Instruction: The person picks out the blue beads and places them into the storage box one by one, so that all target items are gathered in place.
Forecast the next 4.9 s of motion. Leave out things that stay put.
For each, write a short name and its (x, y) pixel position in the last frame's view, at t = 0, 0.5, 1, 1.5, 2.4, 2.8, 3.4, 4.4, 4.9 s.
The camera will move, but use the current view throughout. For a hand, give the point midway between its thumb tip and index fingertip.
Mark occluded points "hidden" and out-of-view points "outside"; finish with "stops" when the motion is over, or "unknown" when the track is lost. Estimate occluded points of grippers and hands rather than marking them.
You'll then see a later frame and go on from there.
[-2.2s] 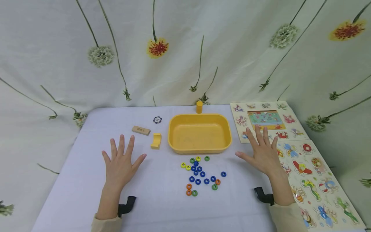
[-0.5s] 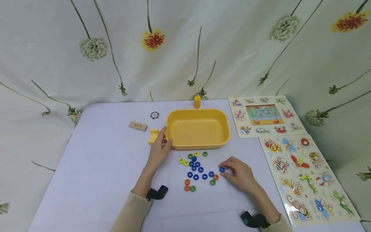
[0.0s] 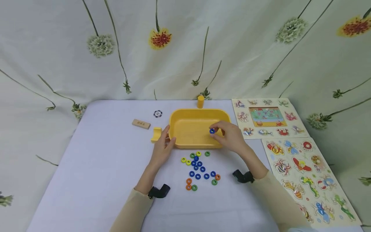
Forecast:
blue ring bead: (212, 131) (195, 130) stops
blue ring bead: (213, 174) (213, 174) (213, 174) (213, 174) (213, 166) (207, 129) (197, 128) stops
right hand: (203, 134) (186, 131) (204, 133) (202, 168) (204, 165) (198, 131) (195, 128) (197, 173) (197, 176)

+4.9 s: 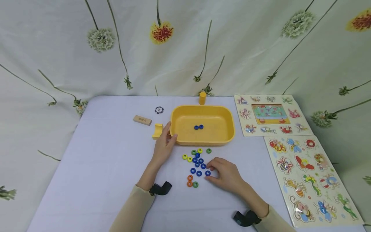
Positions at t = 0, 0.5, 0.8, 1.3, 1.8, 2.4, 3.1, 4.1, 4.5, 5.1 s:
blue ring bead: (208, 173) (211, 138) (208, 125) (200, 127) stops
blue ring bead: (203, 166) (203, 166) (203, 166) (203, 166) (203, 166) (203, 166) (203, 164) (198, 129) stops
right hand: (198, 173) (201, 140) (199, 127) (193, 128) (204, 141) (195, 163) (195, 164) (191, 130) (203, 134) (194, 164)

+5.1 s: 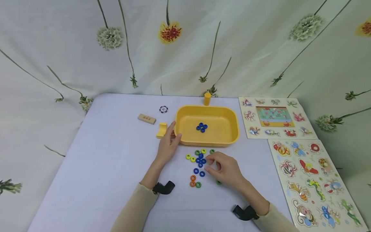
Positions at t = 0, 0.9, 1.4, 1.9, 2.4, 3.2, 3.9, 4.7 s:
blue ring bead: (202, 174) (203, 167) (210, 127) (206, 128) stops
blue ring bead: (203, 161) (203, 161) (203, 161) (203, 161) (203, 161) (204, 160) (210, 141) (205, 130)
right hand: (198, 164) (195, 167) (203, 129) (199, 129) (209, 133) (196, 160) (201, 143) (198, 131)

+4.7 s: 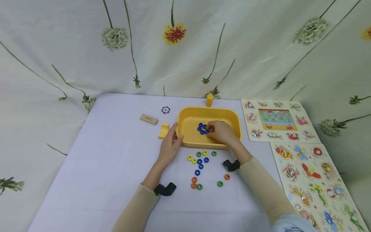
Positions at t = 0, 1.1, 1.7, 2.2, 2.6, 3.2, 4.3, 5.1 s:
blue ring bead: (206, 160) (206, 160) (207, 160) (217, 128) (210, 129) stops
blue ring bead: (201, 166) (201, 166) (201, 166) (201, 166) (201, 166) (201, 166) (201, 166) (211, 131)
right hand: (200, 132) (198, 159) (198, 159) (208, 130) (203, 130) (213, 139) (193, 167) (205, 133)

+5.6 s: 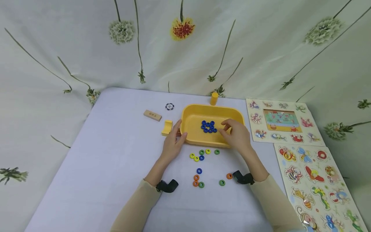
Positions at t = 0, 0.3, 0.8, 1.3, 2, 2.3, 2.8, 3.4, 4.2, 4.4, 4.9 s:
blue ring bead: (202, 158) (202, 158) (202, 158) (202, 158) (222, 123) (218, 124) stops
blue ring bead: (199, 171) (199, 171) (199, 171) (199, 171) (199, 171) (199, 171) (199, 171) (199, 171) (201, 168) (212, 147) (221, 127)
right hand: (213, 128) (211, 142) (196, 157) (195, 158) (214, 125) (209, 124) (215, 124) (198, 159) (193, 167) (203, 147) (212, 128)

